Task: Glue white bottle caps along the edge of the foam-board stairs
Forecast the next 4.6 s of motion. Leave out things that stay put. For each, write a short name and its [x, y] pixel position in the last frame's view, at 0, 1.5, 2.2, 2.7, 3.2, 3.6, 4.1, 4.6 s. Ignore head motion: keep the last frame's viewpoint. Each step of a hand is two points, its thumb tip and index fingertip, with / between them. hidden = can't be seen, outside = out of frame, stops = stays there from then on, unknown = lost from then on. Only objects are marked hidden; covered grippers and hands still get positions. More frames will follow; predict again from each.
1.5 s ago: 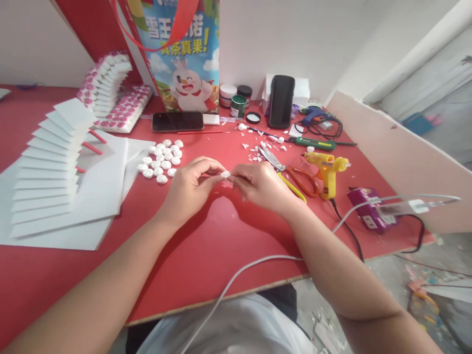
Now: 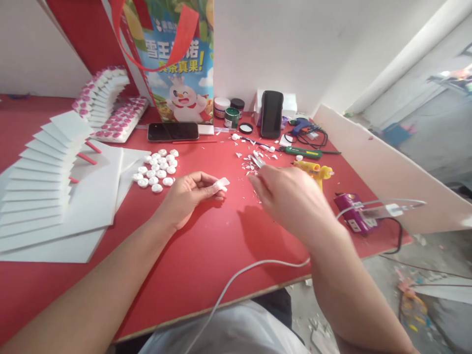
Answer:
small white cap-shaped piece with strip: [221, 184] [213, 174] [215, 176] [214, 174] [214, 175] [213, 174] stops
yellow hot glue gun: [316, 172] [256, 181] stops
left hand: [225, 185]/[218, 184] [215, 175]/[209, 173] [217, 176]/[211, 174] [216, 175]/[209, 174] [217, 176]/[211, 174] [216, 175]/[210, 174] [216, 175]/[211, 174] [213, 173]/[208, 172]
right hand: [256, 180]/[265, 193] [244, 188]/[245, 203] [242, 189]/[247, 207] unknown

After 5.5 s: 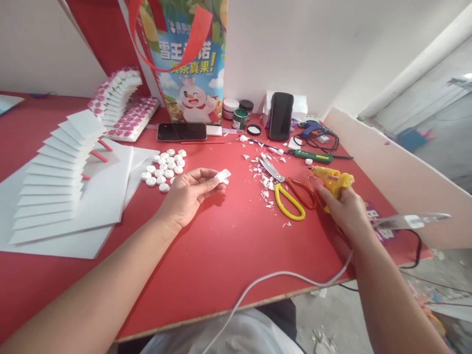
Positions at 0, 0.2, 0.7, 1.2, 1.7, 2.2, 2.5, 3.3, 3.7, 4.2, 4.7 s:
right hand: [315, 186]/[326, 196] [323, 199]/[356, 183] [234, 175]/[218, 166] [233, 182]/[220, 176] [236, 182]/[216, 180] [235, 181]/[216, 180] [234, 182]/[214, 181] [231, 187]/[219, 186] [229, 189]/[218, 187] [235, 185]/[219, 170] [233, 184]/[215, 178]

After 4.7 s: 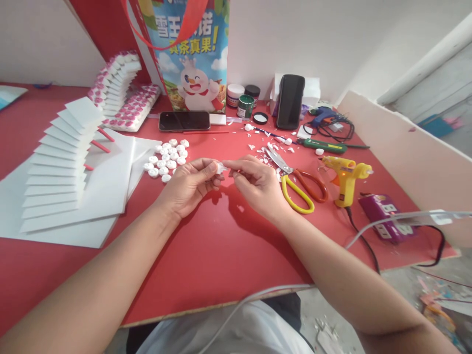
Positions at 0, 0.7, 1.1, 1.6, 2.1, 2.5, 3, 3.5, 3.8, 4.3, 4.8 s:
left hand: [225, 164]/[219, 169] [225, 164]/[219, 169] [229, 173]/[224, 171] [224, 166]/[223, 162] [226, 166]/[224, 162] [227, 166]/[222, 162] [230, 170]/[227, 167] [232, 173]/[227, 170] [225, 160]/[219, 171] [231, 167]/[225, 167] [234, 172]/[229, 157]
right hand: [238, 176]/[219, 169] [239, 177]/[218, 175] [243, 170]/[232, 162] [241, 175]/[223, 171] [238, 176]/[221, 170] [238, 177]/[217, 170] [239, 175]/[220, 171] [238, 176]/[222, 175] [243, 173]/[233, 160] [225, 180]/[226, 168] [225, 174]/[234, 167]

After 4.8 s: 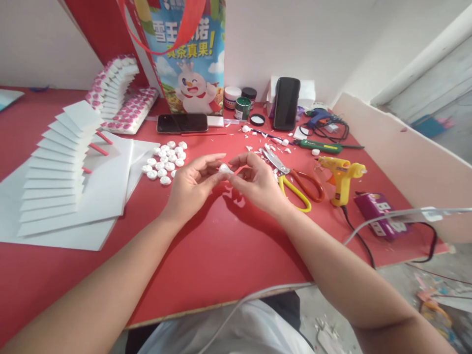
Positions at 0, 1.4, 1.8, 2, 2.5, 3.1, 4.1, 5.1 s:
small white cap-shaped piece with strip: [225, 170] [225, 173] [221, 171] [222, 169] [215, 166] [209, 160] [212, 162] [212, 162]
yellow hot glue gun: [342, 172] [342, 172] [342, 172] [342, 172] [359, 161] [253, 164] [254, 166] [256, 167]
left hand: [232, 173]/[227, 158] [231, 174]/[228, 169] [226, 171]/[223, 165] [227, 170]/[222, 164] [222, 165]/[216, 162] [215, 162]/[210, 158] [220, 161]/[212, 160] [221, 163]/[214, 160]
right hand: [223, 175]/[232, 168] [235, 175]/[234, 179] [275, 188]/[291, 206] [340, 191]/[345, 198] [336, 169]/[334, 173] [243, 178]/[245, 190] [242, 178]/[249, 196] [244, 178]/[253, 197]

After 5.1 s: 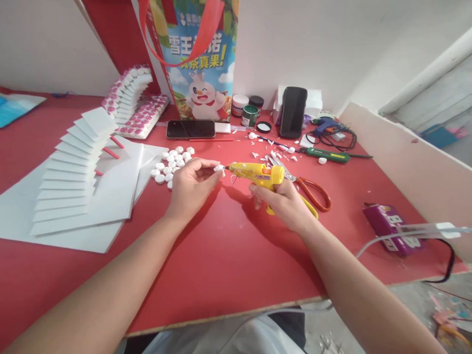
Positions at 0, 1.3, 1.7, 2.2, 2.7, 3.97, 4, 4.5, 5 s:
small white cap-shaped piece with strip: [219, 169] [226, 174] [228, 173] [231, 175] [233, 180] [236, 181] [236, 181] [237, 183] [239, 186]
yellow hot glue gun: [264, 176] [351, 181] stops
left hand: [228, 170]/[221, 166] [233, 177]/[226, 170] [231, 176]/[226, 171] [235, 179]/[227, 174] [238, 183]/[232, 179] [241, 184]/[235, 182] [241, 185]/[235, 182] [242, 188]/[237, 170] [242, 188]/[241, 171]
right hand: [250, 186]/[258, 205] [332, 180]/[337, 189] [340, 201]/[364, 179] [248, 176]/[231, 173] [254, 180]/[236, 182] [239, 175]/[242, 178] [241, 172]/[242, 178] [239, 177]/[246, 179] [236, 176]/[247, 182]

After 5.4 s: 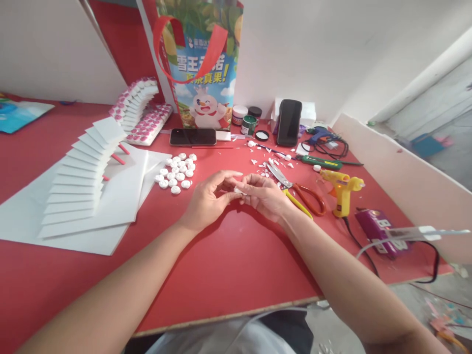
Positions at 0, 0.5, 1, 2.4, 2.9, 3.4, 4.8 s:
small white cap-shaped piece with strip: [238, 190] [237, 189] [237, 189] [230, 173] [226, 171] [224, 170] [227, 173]
scissors with yellow and red handles: [291, 186] [291, 186] [291, 186] [290, 184] [292, 182] [269, 170] [251, 185]
left hand: [241, 192]/[241, 177] [242, 192]/[242, 178] [244, 188]/[240, 180] [233, 175]/[231, 171] [227, 175]/[225, 168] [226, 173]/[222, 168] [231, 176]/[225, 172]
right hand: [237, 184]/[246, 186] [236, 185]/[246, 188] [232, 188]/[242, 187] [294, 198]/[295, 191] [291, 194]/[294, 191] [256, 191]/[271, 173] [233, 211]/[250, 190]

